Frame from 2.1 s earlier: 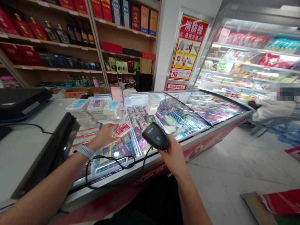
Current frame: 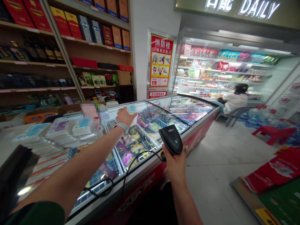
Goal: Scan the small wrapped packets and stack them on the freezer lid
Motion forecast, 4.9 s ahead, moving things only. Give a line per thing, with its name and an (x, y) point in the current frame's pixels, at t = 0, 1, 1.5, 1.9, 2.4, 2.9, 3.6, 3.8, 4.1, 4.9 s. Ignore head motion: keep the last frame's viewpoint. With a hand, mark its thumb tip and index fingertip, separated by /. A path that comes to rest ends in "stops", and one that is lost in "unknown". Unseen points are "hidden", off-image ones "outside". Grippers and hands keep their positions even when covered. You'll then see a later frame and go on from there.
black handheld barcode scanner: (171, 139) (127, 152) (126, 153) (126, 153) (126, 152) (126, 152) (137, 145) (147, 141) (153, 142) (153, 143)
wrapped packet with blue label: (131, 109) (94, 142) (95, 143) (96, 142) (92, 142) (92, 148) (93, 142) hidden hidden hidden
left hand: (137, 113)/(128, 108) (94, 153)/(90, 137) (95, 154)/(89, 138) (95, 153)/(90, 137) (95, 153)/(88, 136) (92, 154)/(91, 142) (105, 140)/(101, 132) (127, 121)/(115, 115) (138, 113)/(123, 111) (132, 120)/(124, 113)
right hand: (163, 144)/(165, 140) (132, 160)/(131, 156) (130, 161)/(129, 156) (130, 160)/(129, 155) (130, 160)/(129, 154) (131, 160)/(131, 156) (139, 155)/(139, 150) (145, 152)/(147, 144) (150, 151)/(152, 145) (151, 153)/(152, 146)

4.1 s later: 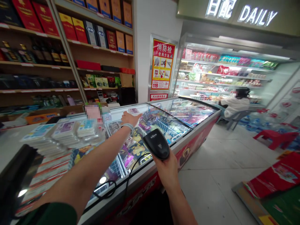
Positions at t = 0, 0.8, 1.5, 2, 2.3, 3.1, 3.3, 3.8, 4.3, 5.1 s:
black handheld barcode scanner: (157, 144) (158, 145) (132, 155) (130, 155) (130, 154) (130, 154) (130, 154) (136, 151) (165, 142) (170, 143)
wrapped packet with purple label: (134, 111) (133, 117) (101, 140) (99, 141) (100, 141) (99, 143) (98, 148) (95, 147) hidden hidden
left hand: (141, 115)/(127, 112) (136, 122)/(128, 114) (98, 151)/(93, 136) (97, 153)/(91, 136) (97, 153)/(92, 137) (99, 155)/(95, 138) (100, 156)/(96, 142) (96, 150)/(90, 142) (135, 124)/(123, 117) (140, 116)/(131, 115)
right hand: (155, 152)/(156, 147) (155, 154)/(156, 147) (137, 163)/(135, 157) (134, 162)/(132, 155) (135, 162)/(133, 155) (134, 162)/(133, 156) (135, 162)/(133, 156) (139, 160)/(139, 154) (158, 149)/(161, 144) (163, 150)/(165, 144)

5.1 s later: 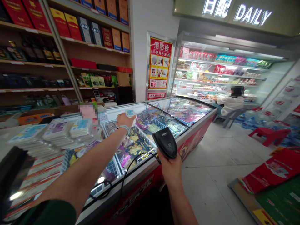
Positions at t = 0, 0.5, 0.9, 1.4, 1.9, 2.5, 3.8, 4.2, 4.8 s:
black handheld barcode scanner: (165, 142) (157, 143) (130, 153) (123, 156) (123, 156) (122, 156) (155, 142) (165, 145) (168, 144)
wrapped packet with blue label: (130, 113) (116, 132) (94, 143) (92, 145) (91, 146) (90, 146) hidden (90, 147) (90, 147)
left hand: (136, 116)/(127, 114) (117, 141)/(111, 127) (91, 154)/(88, 139) (89, 156)/(86, 141) (90, 157)/(87, 141) (91, 157)/(87, 141) (116, 137)/(107, 127) (138, 118)/(124, 115) (136, 119)/(128, 115)
right hand: (157, 149)/(161, 143) (151, 151)/(154, 145) (134, 162)/(133, 155) (128, 164)/(126, 157) (129, 165)/(126, 157) (128, 164)/(126, 157) (148, 152)/(151, 145) (157, 151)/(160, 144) (159, 151)/(163, 144)

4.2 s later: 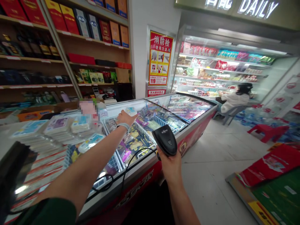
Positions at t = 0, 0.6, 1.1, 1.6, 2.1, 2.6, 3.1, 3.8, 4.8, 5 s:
black handheld barcode scanner: (165, 140) (168, 140) (152, 139) (126, 151) (123, 151) (123, 151) (124, 150) (132, 146) (167, 139) (168, 139)
wrapped packet with blue label: (131, 111) (131, 111) (112, 129) (91, 139) (92, 140) (90, 141) (87, 141) (89, 142) (93, 141) (93, 141)
left hand: (138, 115)/(124, 111) (137, 115)/(128, 111) (114, 139)/(107, 122) (93, 150)/(85, 132) (93, 152)/(84, 134) (92, 152)/(84, 133) (92, 151)/(83, 133) (90, 149)/(82, 136) (138, 114)/(125, 113) (137, 114)/(128, 114)
right hand: (157, 146)/(160, 140) (160, 146)/(163, 139) (147, 149)/(151, 141) (130, 159)/(128, 150) (129, 159)/(127, 152) (128, 159)/(127, 153) (129, 158)/(128, 152) (135, 156)/(135, 150) (159, 145)/(162, 139) (160, 145)/(163, 140)

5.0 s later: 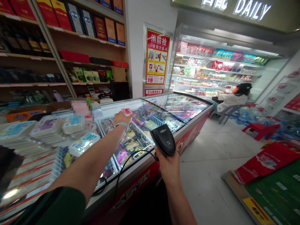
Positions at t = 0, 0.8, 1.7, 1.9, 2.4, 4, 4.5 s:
black handheld barcode scanner: (164, 139) (162, 141) (147, 140) (130, 145) (118, 151) (133, 145) (161, 139)
wrapped packet with red label: (127, 112) (126, 113) (99, 133) (89, 136) (86, 138) (76, 141) (81, 141)
left hand: (133, 114)/(123, 113) (133, 114)/(123, 113) (98, 144)/(94, 127) (87, 148)/(81, 130) (83, 151)/(77, 133) (80, 142)/(77, 132) unknown
right hand: (155, 147)/(158, 140) (153, 147)/(157, 141) (141, 150)/(146, 141) (132, 155)/(132, 146) (123, 159)/(123, 155) (135, 155)/(135, 146) (152, 147)/(156, 141)

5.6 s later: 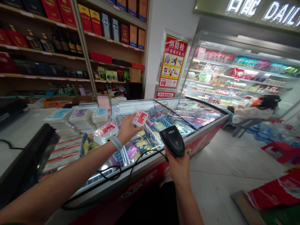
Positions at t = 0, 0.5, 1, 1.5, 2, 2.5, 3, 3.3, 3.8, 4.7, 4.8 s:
black handheld barcode scanner: (172, 140) (157, 140) (135, 146) (135, 145) (134, 145) (134, 145) (136, 145) (143, 142) (170, 139) (174, 142) (174, 142)
wrapped packet with red label: (140, 118) (109, 127) (107, 128) (108, 129) (109, 130) (106, 128) stops
wrapped packet with yellow label: hidden (139, 114) (139, 114) (139, 114) (139, 114) (139, 114) (139, 114) (139, 114) (139, 114) (147, 117) (148, 118)
left hand: (142, 126)/(137, 113) (109, 137)/(104, 119) (105, 140)/(100, 122) (106, 140)/(102, 123) (107, 141)/(103, 123) (106, 139)/(101, 122) (103, 135)/(97, 122) (106, 133)/(100, 120) (148, 120)/(136, 115) (150, 123)/(144, 114) (150, 124)/(145, 114)
right hand: (165, 147)/(168, 142) (152, 149)/(156, 142) (139, 155)/(139, 150) (139, 154)/(138, 149) (138, 153)/(137, 149) (138, 153)/(137, 148) (141, 154)/(139, 149) (147, 151)/(146, 145) (164, 147)/(167, 140) (167, 148)/(170, 142) (166, 148)/(169, 142)

